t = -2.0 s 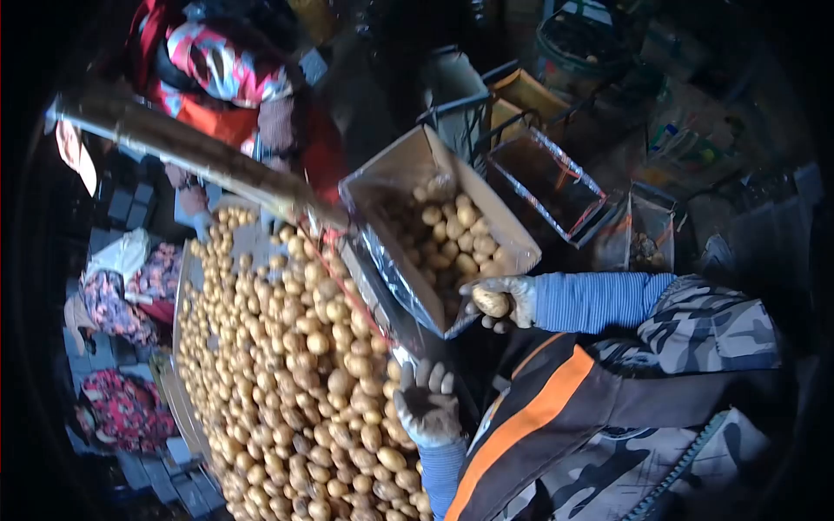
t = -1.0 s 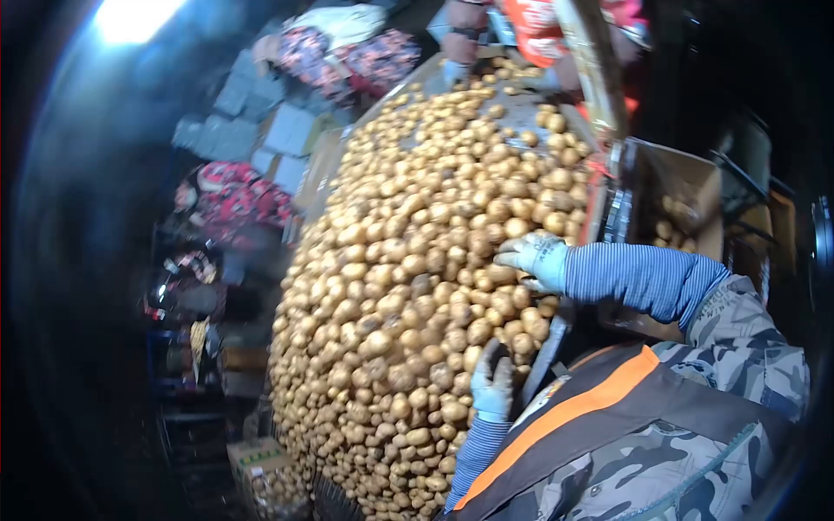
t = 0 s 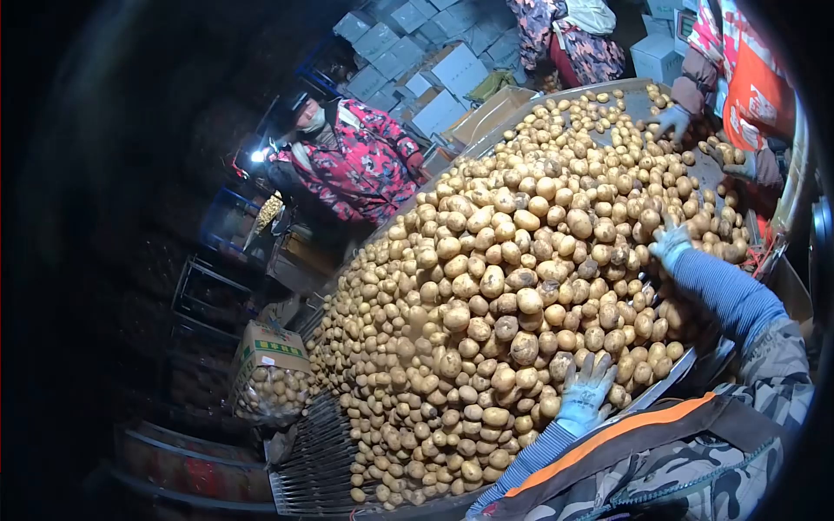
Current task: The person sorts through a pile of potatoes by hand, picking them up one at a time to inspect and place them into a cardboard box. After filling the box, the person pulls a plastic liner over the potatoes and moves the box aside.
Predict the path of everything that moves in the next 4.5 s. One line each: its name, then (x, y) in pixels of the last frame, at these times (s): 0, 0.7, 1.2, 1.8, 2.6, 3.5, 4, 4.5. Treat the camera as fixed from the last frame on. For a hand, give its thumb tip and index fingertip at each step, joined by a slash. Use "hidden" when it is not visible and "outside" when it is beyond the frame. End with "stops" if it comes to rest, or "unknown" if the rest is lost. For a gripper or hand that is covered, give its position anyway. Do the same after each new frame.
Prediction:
yellow potato with a dark spot: hidden hidden hidden hidden hidden hidden (670, 329) (699, 356)
left hand: (608, 407)/(616, 365) (610, 402)/(620, 360) (606, 397)/(620, 355) (635, 379)/(653, 334) (644, 287)/(642, 253) (677, 340)/(689, 319) (676, 343)/(667, 309) (551, 314)/(540, 288)
right hand: (660, 257)/(655, 255) (644, 363)/(634, 345) (660, 274)/(656, 262) (674, 371)/(674, 349) (692, 354)/(687, 340) (686, 378)/(682, 363) (709, 327)/(693, 319) (701, 322)/(687, 340)

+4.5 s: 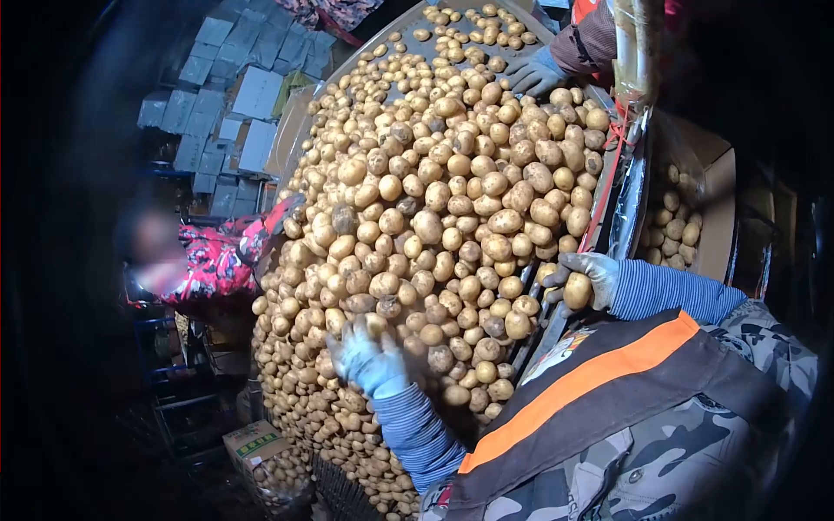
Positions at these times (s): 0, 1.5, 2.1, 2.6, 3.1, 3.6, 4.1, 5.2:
yellow potato with a dark spot: (577, 289) hidden (549, 334) (668, 363) (669, 462) (694, 425) (641, 345) hidden
small dark potato: hidden (470, 340) (546, 322) (663, 366) hidden hidden hidden hidden
left hand: (389, 332)/(364, 316) (484, 361)/(436, 304) (541, 342)/(550, 331) (649, 377)/(660, 371) (697, 409)/(719, 416) (682, 398)/(699, 390) (612, 388)/(623, 350) (524, 318)/(515, 292)
right hand: (560, 253)/(553, 278) (468, 333)/(459, 332) (556, 322)/(536, 321) (678, 363)/(662, 360) (676, 467)/(674, 455) (708, 426)/(697, 413) (661, 332)/(631, 332) (563, 265)/(543, 248)

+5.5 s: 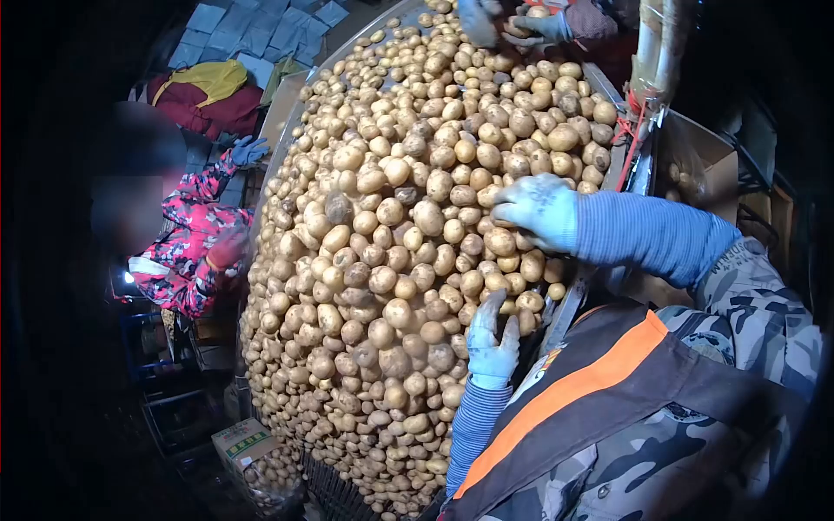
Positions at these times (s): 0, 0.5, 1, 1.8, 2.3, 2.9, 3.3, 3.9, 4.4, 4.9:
large tan potato: hidden hidden hidden (471, 342) (496, 341) (630, 384) (688, 379) (693, 331) (696, 328) (675, 358)
brown oblong potato: hidden hidden hidden (371, 172) (483, 299) (670, 333) (776, 382) hidden hidden hidden
left hand: (514, 320)/(501, 294) (493, 317)/(481, 295) (470, 330)/(456, 310) (439, 325)/(457, 298) (477, 315)/(492, 289) (648, 340)/(652, 320) (706, 344)/(710, 346) (705, 298)/(705, 306) (662, 340)/(666, 317) (659, 334)/(663, 327)
right hand: (523, 232)/(499, 217) (425, 222)/(407, 215) (393, 147)/(387, 130) (414, 241)/(402, 231) (505, 316)/(468, 279) (649, 351)/(681, 300) (772, 382)/(782, 377) (711, 363)/(723, 315) (713, 331)/(675, 324) (671, 367)/(670, 339)

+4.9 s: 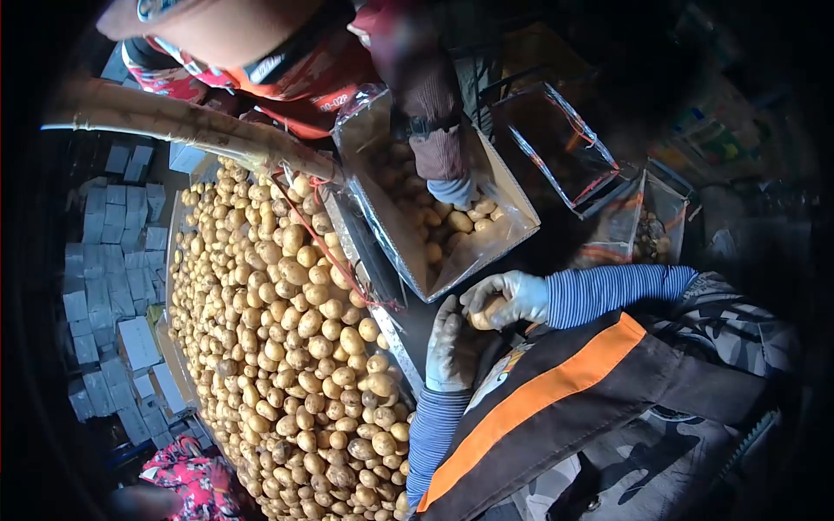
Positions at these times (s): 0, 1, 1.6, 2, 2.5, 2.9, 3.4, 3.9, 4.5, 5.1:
large tan potato: (487, 313) (428, 352) (487, 481) outside outside hidden hidden hidden hidden hidden
left hand: (449, 313)/(464, 296) (407, 370)/(410, 338) (483, 495)/(471, 477) outside outside outside outside outside outside outside
right hand: (485, 327)/(467, 305) (428, 336)/(398, 325) outside outside outside outside outside outside outside outside

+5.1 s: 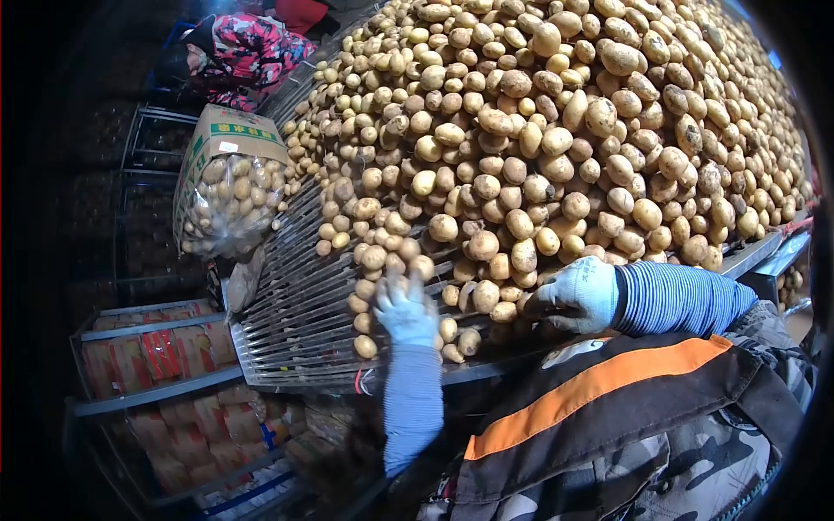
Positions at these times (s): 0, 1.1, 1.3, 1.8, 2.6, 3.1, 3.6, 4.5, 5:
large pinkish oval potato: hidden (410, 276) (410, 276) (412, 272) (607, 293) (692, 308) (737, 329) hidden hidden
small yellow oval potato: hidden hidden hidden hidden (447, 305) (674, 297) (747, 296) (775, 338) hidden
left hand: (422, 297)/(416, 269) (405, 328)/(380, 308) (387, 320)/(350, 305) (426, 281)/(394, 251) (471, 307)/(439, 284) (683, 324)/(670, 268) (746, 315)/(750, 275) (761, 315)/(771, 298) (765, 298)/(772, 288)
right hand: (548, 323)/(535, 313) (557, 326)/(553, 328) (563, 311)/(554, 320) (576, 309)/(559, 301) (629, 254)/(590, 270) (722, 283)/(695, 279) (754, 320)/(744, 310) (779, 346)/(777, 325) (731, 408)/(740, 404)

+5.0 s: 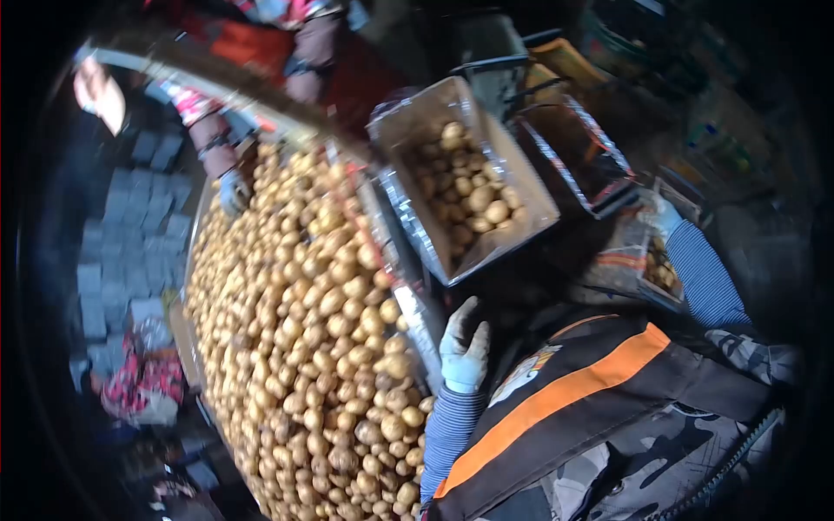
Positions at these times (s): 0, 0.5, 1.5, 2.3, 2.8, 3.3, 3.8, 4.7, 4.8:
rough scabby potato: hidden hidden (244, 336) (262, 304) (631, 105) hidden hidden hidden hidden
left hand: (486, 328)/(473, 302) (415, 416)/(395, 402) (369, 434)/(357, 424) (364, 419)/(354, 405) (438, 349)/(426, 328) (449, 325)/(438, 302) (395, 402)/(377, 383) (369, 415)/(359, 398) (369, 409)/(359, 392)
right hand: (638, 219)/(632, 192) (348, 322)/(318, 315) (264, 287)/(262, 288) (258, 320)/(243, 301) (631, 106)/(630, 96) (646, 167)/(653, 146) (379, 295)/(349, 295) (297, 285)/(270, 285) (335, 345)/(311, 351)

